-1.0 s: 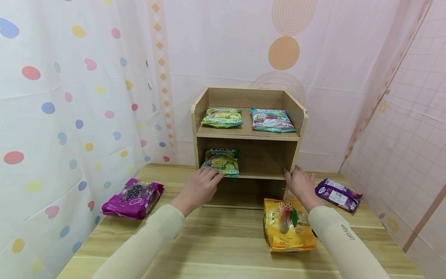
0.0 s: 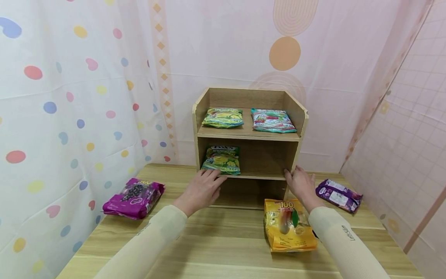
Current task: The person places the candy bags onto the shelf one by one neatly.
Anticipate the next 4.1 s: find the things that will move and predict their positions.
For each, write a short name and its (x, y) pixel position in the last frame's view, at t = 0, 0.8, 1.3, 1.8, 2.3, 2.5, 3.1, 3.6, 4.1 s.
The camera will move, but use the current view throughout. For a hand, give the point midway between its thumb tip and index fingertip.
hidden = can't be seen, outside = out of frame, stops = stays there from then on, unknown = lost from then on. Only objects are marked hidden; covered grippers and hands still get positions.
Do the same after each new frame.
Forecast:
left hand: (214, 182) (216, 182) (216, 182) (213, 180) (203, 169) (196, 164) (189, 159) (190, 162) (190, 164)

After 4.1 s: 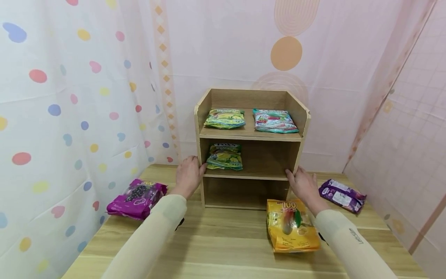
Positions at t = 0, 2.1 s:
right hand: (279, 169) (331, 214)

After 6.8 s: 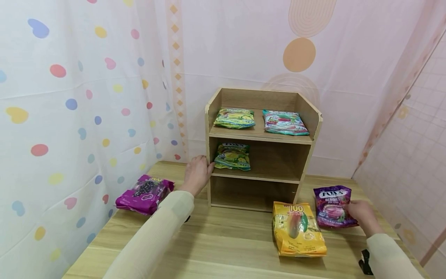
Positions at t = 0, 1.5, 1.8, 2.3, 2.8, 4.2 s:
purple Fox's berries candy bag: hidden (339, 176) (341, 173) (341, 173) (336, 174) (302, 176)

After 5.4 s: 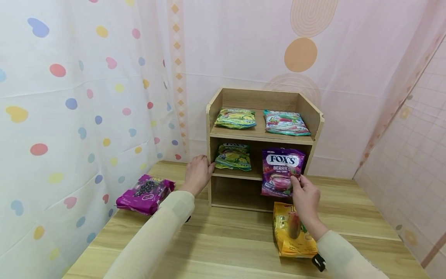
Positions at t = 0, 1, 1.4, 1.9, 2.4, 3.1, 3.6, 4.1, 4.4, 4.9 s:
purple Fox's berries candy bag: (282, 173) (276, 171) (275, 171) (277, 171) (278, 168) (278, 166) (279, 166) (279, 165) (278, 164) (278, 161)
right hand: (280, 177) (280, 170) (268, 175) (262, 185) (268, 182) (265, 183) (263, 185) stops

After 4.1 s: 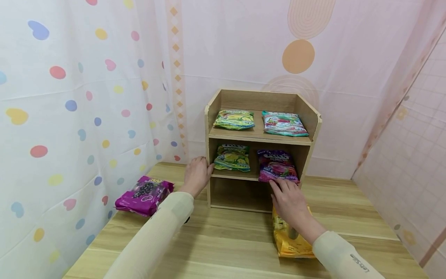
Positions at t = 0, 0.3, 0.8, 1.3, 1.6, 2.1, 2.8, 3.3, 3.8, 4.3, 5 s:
yellow mango candy bag: (291, 234) (291, 234) (291, 234) (291, 234) (291, 234) (291, 234) (298, 230) (294, 231) (280, 232) (271, 229) (266, 224)
right hand: (260, 185) (259, 187) (260, 186) (260, 187) (264, 187) (276, 198) (295, 222) (293, 226) (279, 226) (272, 227) (268, 215)

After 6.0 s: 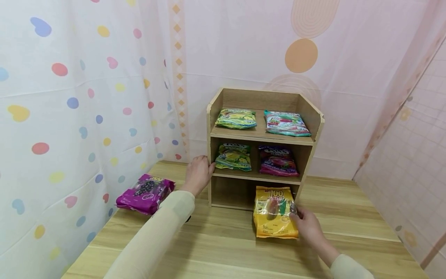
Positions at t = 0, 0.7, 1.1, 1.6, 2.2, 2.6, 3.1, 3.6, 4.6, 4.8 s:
yellow mango candy bag: (275, 212) (274, 211) (275, 211) (273, 206) (272, 201) (273, 201) (272, 201) (272, 197) stops
right hand: (282, 208) (262, 229) (265, 230) (263, 222) (262, 215) (256, 221) (258, 231) (257, 223) stops

